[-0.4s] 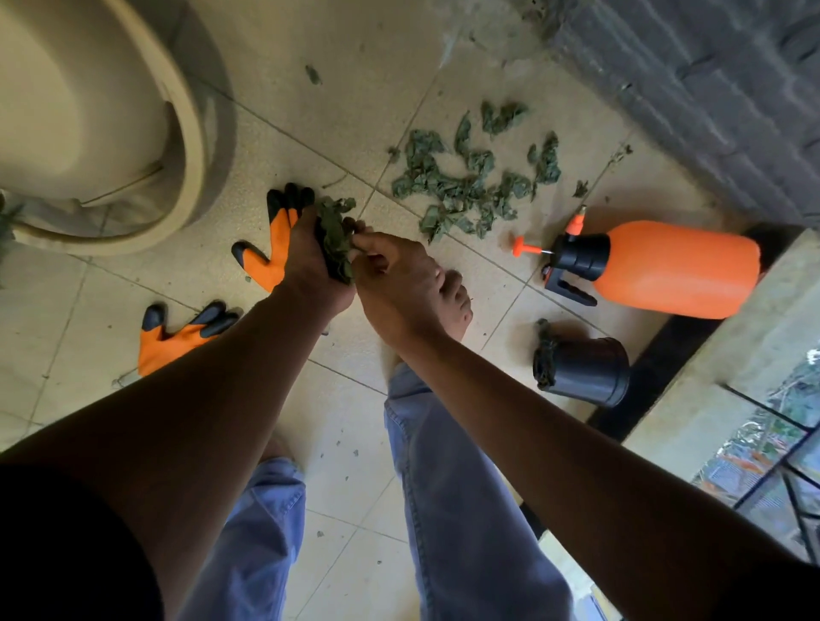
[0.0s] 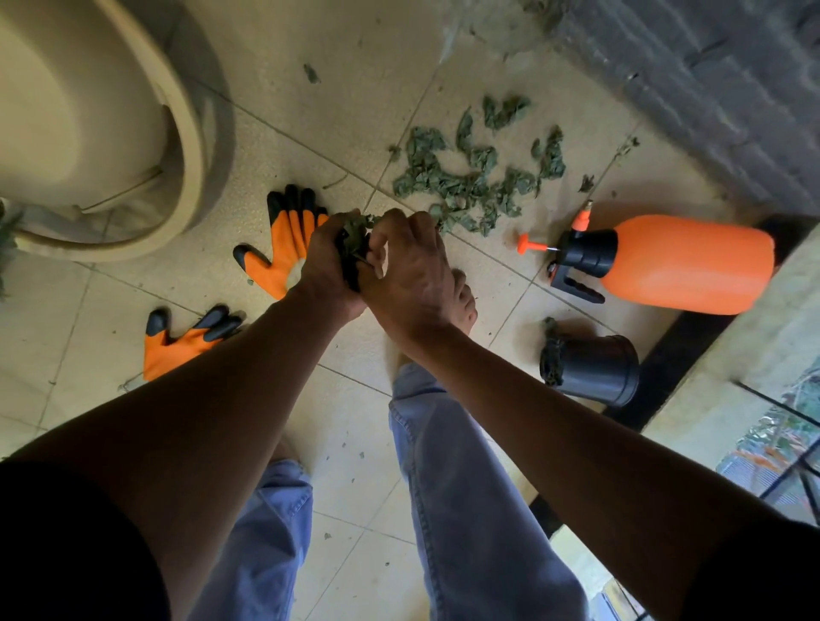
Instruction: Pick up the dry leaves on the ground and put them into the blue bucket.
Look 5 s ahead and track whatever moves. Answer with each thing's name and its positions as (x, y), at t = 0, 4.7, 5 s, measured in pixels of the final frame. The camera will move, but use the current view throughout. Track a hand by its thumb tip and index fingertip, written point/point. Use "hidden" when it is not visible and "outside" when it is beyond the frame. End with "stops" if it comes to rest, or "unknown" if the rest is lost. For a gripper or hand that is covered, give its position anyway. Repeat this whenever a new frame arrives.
bunch of dry green leaves: (355, 241) hidden outside

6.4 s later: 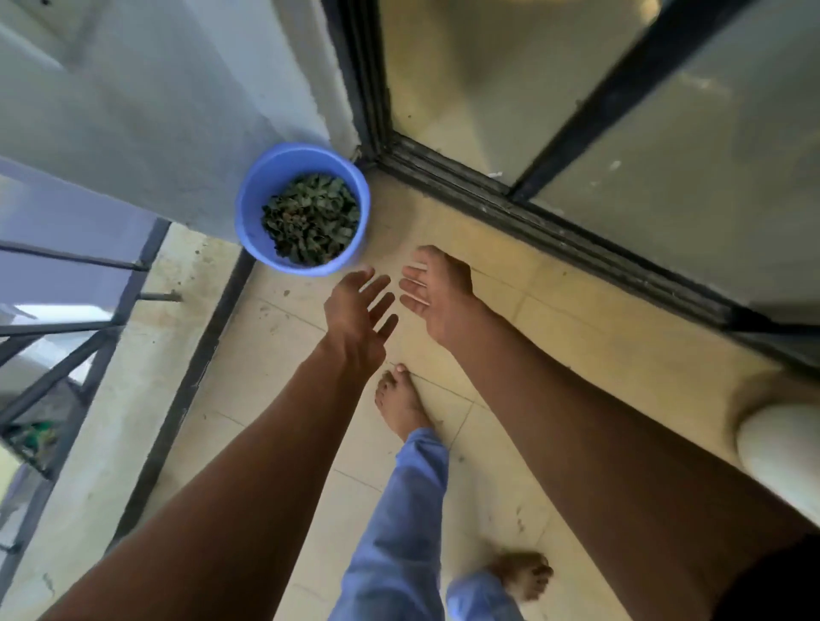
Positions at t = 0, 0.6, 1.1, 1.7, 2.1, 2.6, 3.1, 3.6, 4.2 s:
left hand: (372, 269)/(381, 263) (745, 605)/(745, 602) outside outside outside outside outside outside outside
right hand: (415, 255)/(405, 262) outside outside outside outside outside outside outside outside

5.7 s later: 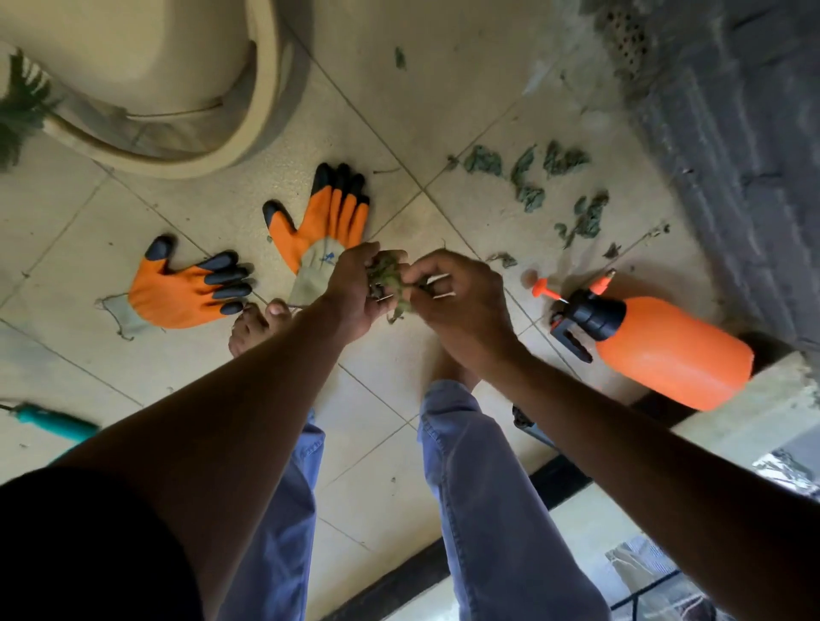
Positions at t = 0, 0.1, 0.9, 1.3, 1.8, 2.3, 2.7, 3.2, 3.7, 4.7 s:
bunch of dry green leaves: (387, 278) (389, 278) (428, 259) (399, 257) (393, 243) (394, 260) (407, 241) (408, 245) (405, 255) (417, 252)
left hand: (337, 230)/(375, 218) (391, 241)/(409, 263) (421, 235)/(438, 247) (388, 237)/(411, 245) (378, 221)/(398, 230) (391, 231)/(413, 245) (404, 221)/(419, 225) (409, 218)/(425, 224) (408, 227)/(425, 233) (339, 209)/(408, 204)
right hand: (416, 294)/(412, 282) (412, 297)/(408, 288) (503, 275)/(505, 249) (451, 264)/(451, 249) (391, 281)/(379, 262) (410, 284)/(427, 258) (425, 261)/(434, 208) (521, 208)/(543, 135) (480, 224)/(452, 147) (431, 252)/(416, 237)

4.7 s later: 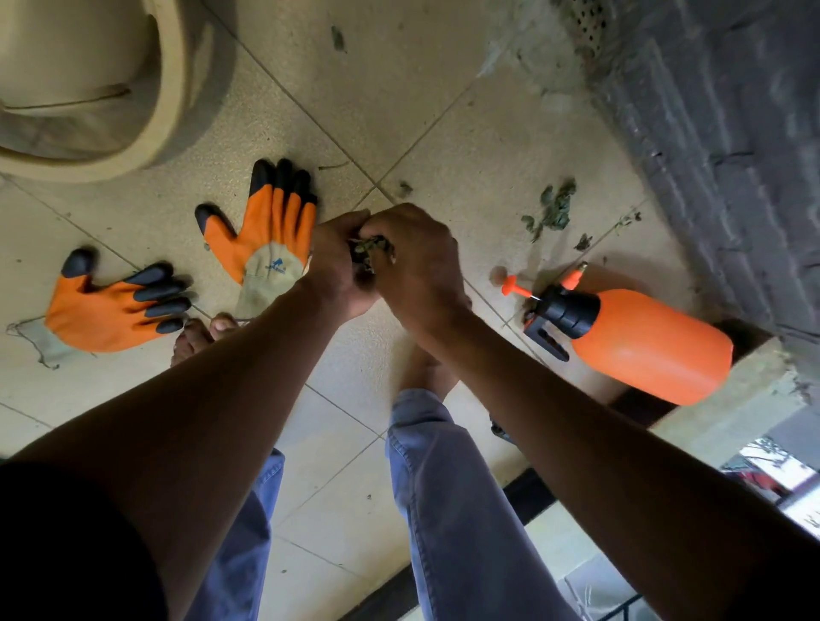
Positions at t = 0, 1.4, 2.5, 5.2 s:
bunch of dry green leaves: (368, 253) (417, 259) (423, 256) (469, 258)
left hand: (271, 209)/(344, 200) (424, 224)/(436, 241) (426, 223)/(442, 237) (484, 232)/(487, 240)
right hand: (382, 253)/(364, 237) (534, 214)/(542, 169) (518, 210)/(506, 205) (604, 259)/(602, 252)

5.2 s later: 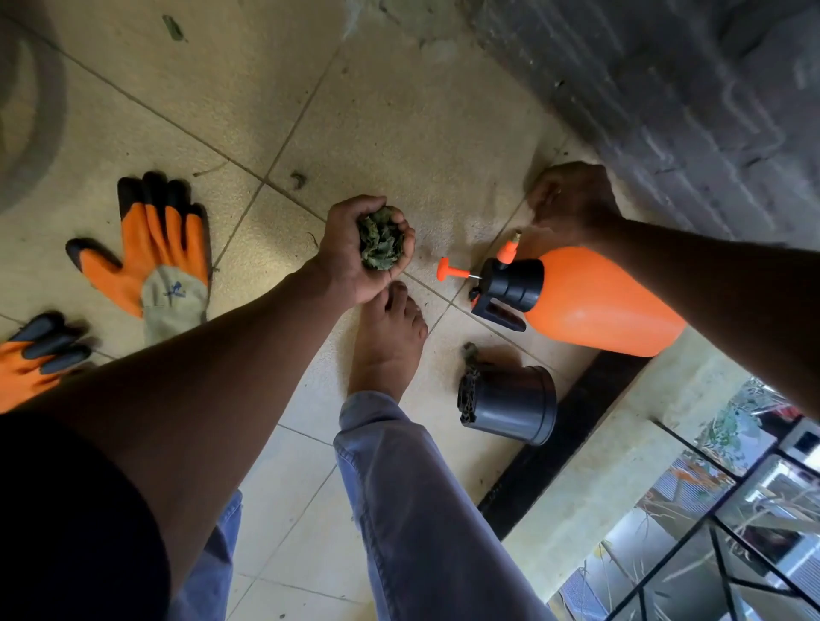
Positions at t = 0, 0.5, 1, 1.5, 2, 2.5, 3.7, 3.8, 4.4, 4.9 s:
bunch of dry green leaves: (379, 238) (352, 211) (256, 210) (166, 244) (115, 201) (119, 241) (127, 276) (128, 276) (136, 279) (149, 306)
left hand: (389, 206)/(392, 214) (368, 172)/(379, 179) (254, 161)/(262, 168) (162, 198)/(169, 205) (106, 151)/(109, 157) (113, 193)/(119, 203) (117, 232)/(131, 235) (118, 231)/(132, 235) (121, 237)/(131, 222) (149, 288)/(170, 261)
right hand: (538, 212)/(535, 204) (384, 209)/(364, 201) (328, 158)/(295, 136) (301, 185)/(279, 189) (196, 59)/(167, 29) (226, 186)/(201, 166) (230, 170)/(217, 168) (229, 168)/(214, 162) (124, 248)/(118, 215) (109, 338)/(109, 327)

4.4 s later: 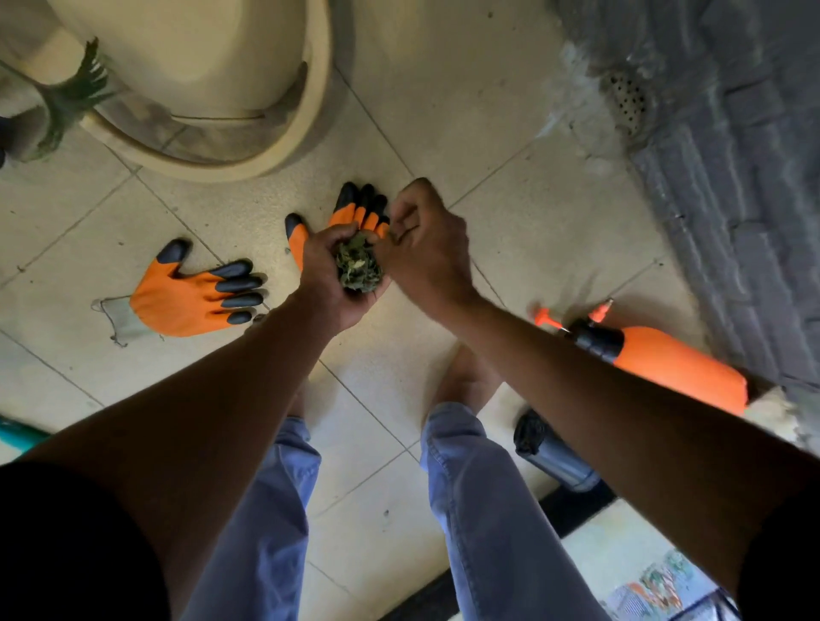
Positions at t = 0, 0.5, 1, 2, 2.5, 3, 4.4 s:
bunch of dry green leaves: (357, 262) (356, 285) (349, 296) (253, 344) (180, 396) outside outside
left hand: (363, 231)/(373, 222) (334, 267)/(346, 251) (354, 268)/(359, 252) (280, 296)/(270, 337) (208, 326)/(199, 363) (146, 566)/(198, 538) outside
right hand: (383, 243)/(397, 222) (378, 304)/(370, 296) (455, 288)/(465, 275) (277, 391)/(260, 382) (246, 458)/(247, 407) outside/(173, 605) outside

